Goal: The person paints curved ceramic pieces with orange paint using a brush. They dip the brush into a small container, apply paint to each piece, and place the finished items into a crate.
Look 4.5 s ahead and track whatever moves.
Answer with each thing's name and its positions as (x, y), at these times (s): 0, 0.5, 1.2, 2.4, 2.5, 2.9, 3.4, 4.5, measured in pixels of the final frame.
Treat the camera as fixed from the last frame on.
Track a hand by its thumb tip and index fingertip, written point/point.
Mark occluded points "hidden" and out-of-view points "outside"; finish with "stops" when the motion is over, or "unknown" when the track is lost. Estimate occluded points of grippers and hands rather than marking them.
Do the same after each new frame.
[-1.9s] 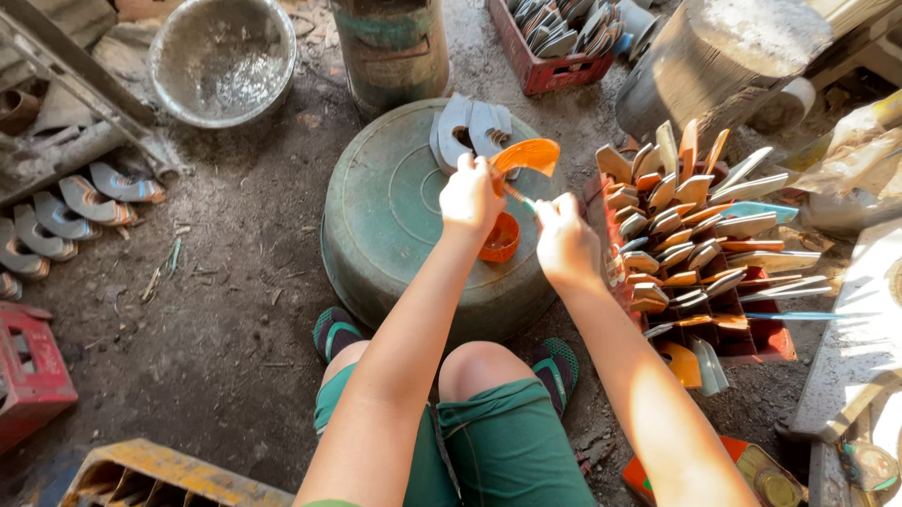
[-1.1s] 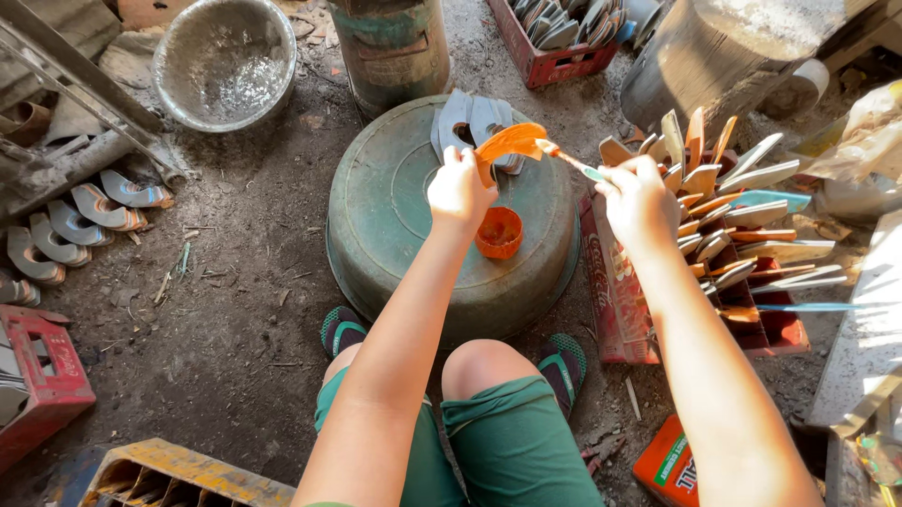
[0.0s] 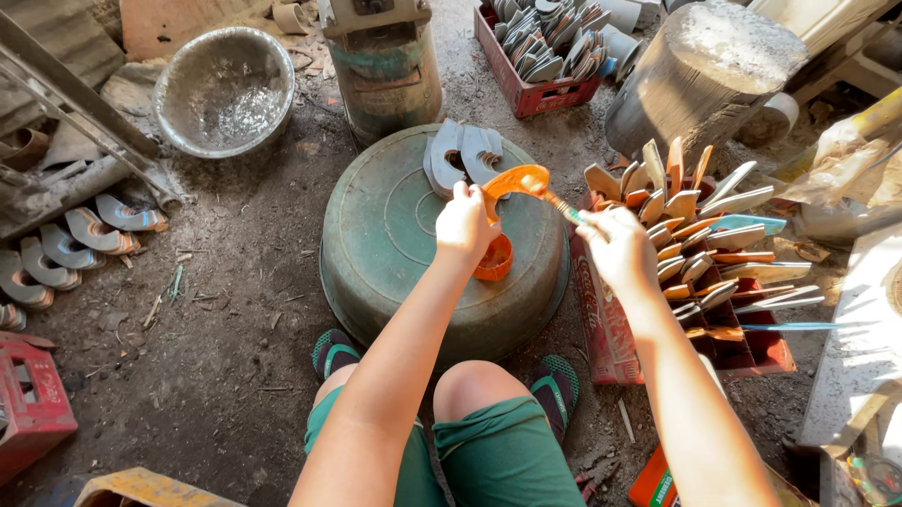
green-handled toothbrush: (561, 206) (587, 213) (548, 204) (549, 222) (535, 235) (540, 228) (549, 218) (583, 215)
glossy orange curved piece: (513, 180) (520, 177) (540, 185) (541, 190) (537, 188) (543, 186) (539, 192) (535, 173)
left hand: (497, 224)/(477, 195) (502, 220)/(485, 189) (512, 233)/(486, 159) (508, 234)/(490, 156) (506, 233)/(485, 154) (514, 228)/(487, 154) (508, 236)/(488, 157) (507, 218)/(495, 175)
right hand: (578, 231)/(583, 214) (609, 234)/(614, 221) (569, 225)/(571, 218) (573, 244)/(571, 235) (564, 247)/(559, 242) (569, 244)/(568, 237) (575, 242)/(576, 237) (597, 246)/(607, 237)

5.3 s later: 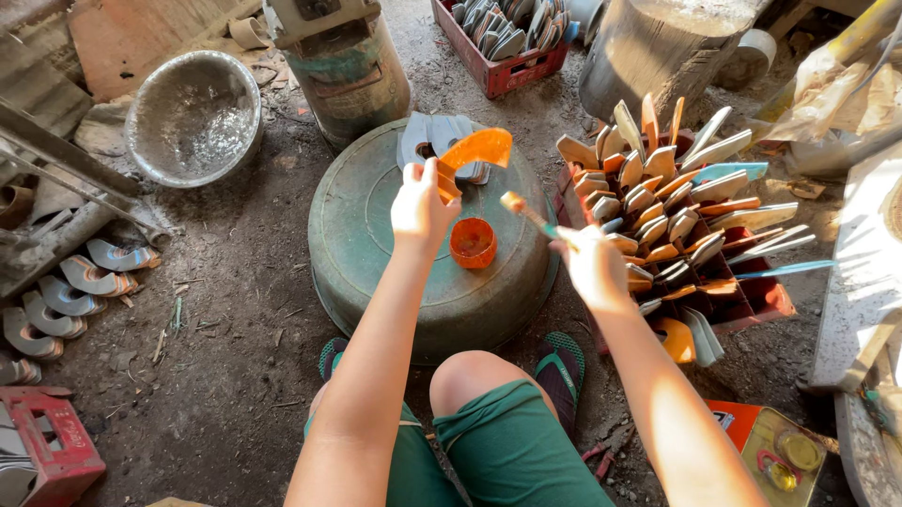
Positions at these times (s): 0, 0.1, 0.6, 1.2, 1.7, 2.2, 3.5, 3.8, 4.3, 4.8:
green-handled toothbrush: (536, 220) (509, 233) (476, 240) (481, 240) (499, 242) stops
glossy orange curved piece: (474, 148) (482, 155) (498, 160) (507, 165) (635, 244) hidden (768, 306) (748, 293) (748, 294) (743, 300)
left hand: (458, 200)/(438, 163) (463, 205)/(443, 170) (469, 208)/(455, 161) (474, 211)/(466, 169) (587, 255)/(614, 213) (749, 299)/(795, 272) (758, 311)/(770, 288) (745, 299)/(765, 276) (542, 250)/(556, 221) (440, 206)/(430, 182)
right hand: (552, 244)/(555, 231) (529, 255)/(533, 243) (476, 241)/(496, 242) (493, 226)/(506, 212) (736, 398)/(741, 385) (764, 378)/(771, 366) (775, 317)/(786, 312) (772, 303)/(772, 304) (772, 297)/(777, 299) (783, 260)/(791, 252)

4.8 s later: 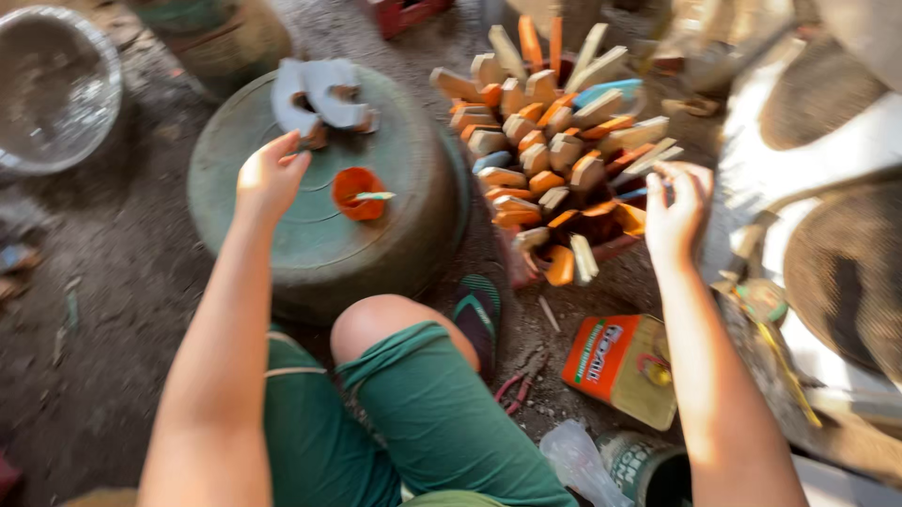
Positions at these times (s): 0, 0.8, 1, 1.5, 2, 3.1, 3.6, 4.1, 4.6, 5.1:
glossy orange curved piece: (630, 218) (630, 218) (630, 218) (646, 216) (656, 215) (611, 242) (616, 241) (613, 245) stops
left hand: (312, 154)/(299, 129) (317, 199)/(314, 198) (308, 193)/(310, 197) (318, 189)/(306, 179) (320, 198)/(308, 177) (321, 198)/(309, 178) (347, 168)/(341, 137) (500, 168)/(520, 147) (298, 165)/(298, 158) (311, 164)/(308, 160)
right hand: (650, 179)/(656, 170) (304, 145)/(314, 119) (293, 124)/(296, 109) (666, 213)/(685, 207) (679, 222)/(683, 224) (624, 260)/(643, 256) (635, 258)/(648, 257) (548, 177)/(559, 154) (319, 122)/(327, 94) (319, 126)/(335, 119)

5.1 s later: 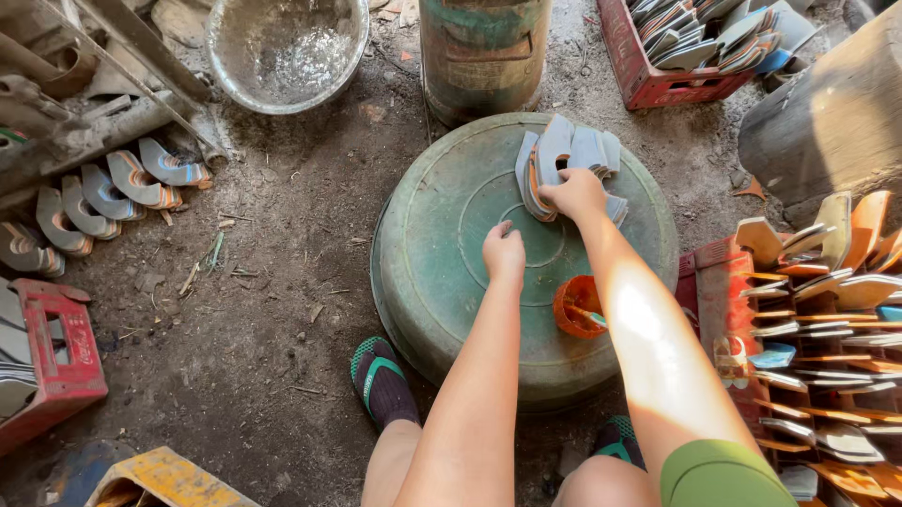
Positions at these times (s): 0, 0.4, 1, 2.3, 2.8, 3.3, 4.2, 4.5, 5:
pale gray curved piece: (552, 146) (560, 150) (535, 175) (503, 316) (449, 278) (555, 223) (800, 364) (771, 356) (769, 350)
tan and gray curved piece: hidden hidden hidden (523, 332) (531, 338) (640, 487) stops
left hand: (515, 232)/(508, 221) (526, 193)/(527, 187) (490, 193)/(493, 190) (479, 262)/(483, 283) (447, 285)/(454, 281) (537, 240)/(542, 232) (728, 403)/(759, 345) (696, 394)/(744, 344) (678, 396)/(717, 349)
right hand: (542, 193)/(557, 188) (564, 187)/(557, 172) (533, 216)/(547, 188) (503, 328)/(500, 319) (492, 346)/(515, 321) (559, 341)/(594, 288) outside/(854, 287) (885, 274)/(830, 294) (836, 272)/(804, 311)

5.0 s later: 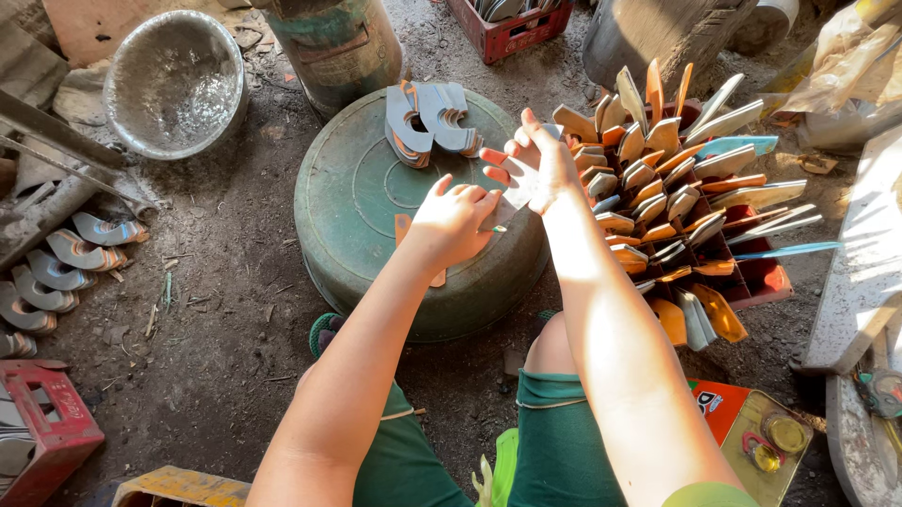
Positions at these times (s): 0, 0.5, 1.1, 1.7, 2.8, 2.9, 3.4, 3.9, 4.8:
green-handled toothbrush: (499, 228) (499, 228) (466, 220) (466, 221) (492, 206) (498, 199) (511, 192) (501, 172) (490, 174)
pale gray curved piece: (524, 180) (455, 143) (429, 193) (431, 183) (431, 156) (431, 161) (435, 164) (449, 167) (457, 167)
left hand: (488, 238)/(497, 194) (443, 195)/(439, 168) (445, 225)/(431, 222) (443, 222)/(426, 206) (404, 215)/(404, 202) (406, 213)/(407, 200) (411, 218)/(415, 194) (414, 218)/(424, 189) (415, 218)/(428, 198)
right hand: (533, 111)/(530, 145) (472, 206)/(488, 190) (482, 221)/(482, 217) (479, 208)/(480, 209) (516, 213)/(508, 208) (517, 215)/(512, 210) (523, 211)/(514, 206) (518, 194)/(515, 181) (513, 193)/(510, 178)

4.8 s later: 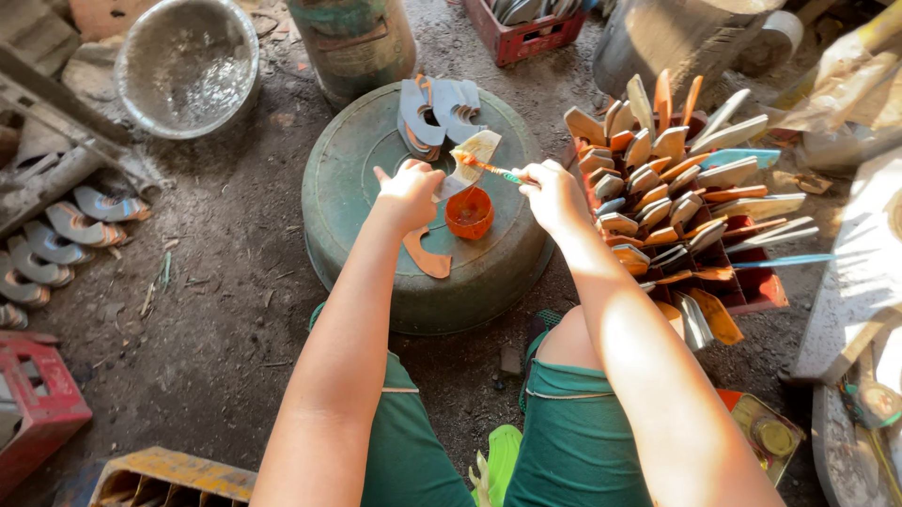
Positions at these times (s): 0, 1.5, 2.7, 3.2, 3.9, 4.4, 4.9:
green-handled toothbrush: (498, 170) (493, 183) (510, 135) (496, 175) (505, 149) (495, 175) (481, 174)
pale gray curved piece: (469, 159) (458, 146) (454, 147) (467, 147) (474, 149) (476, 157) (453, 132)
left hand: (424, 206)/(438, 188) (434, 200)/(438, 175) (416, 196)/(427, 177) (430, 193)/(440, 173) (440, 194)/(449, 173) (430, 205)/(447, 175) (450, 192)/(441, 164)
right hand: (522, 188)/(521, 173) (518, 198)/(515, 181) (527, 177)/(523, 161) (524, 192)/(519, 172) (531, 164)/(527, 153) (525, 183)/(520, 171) (509, 189)/(505, 178)

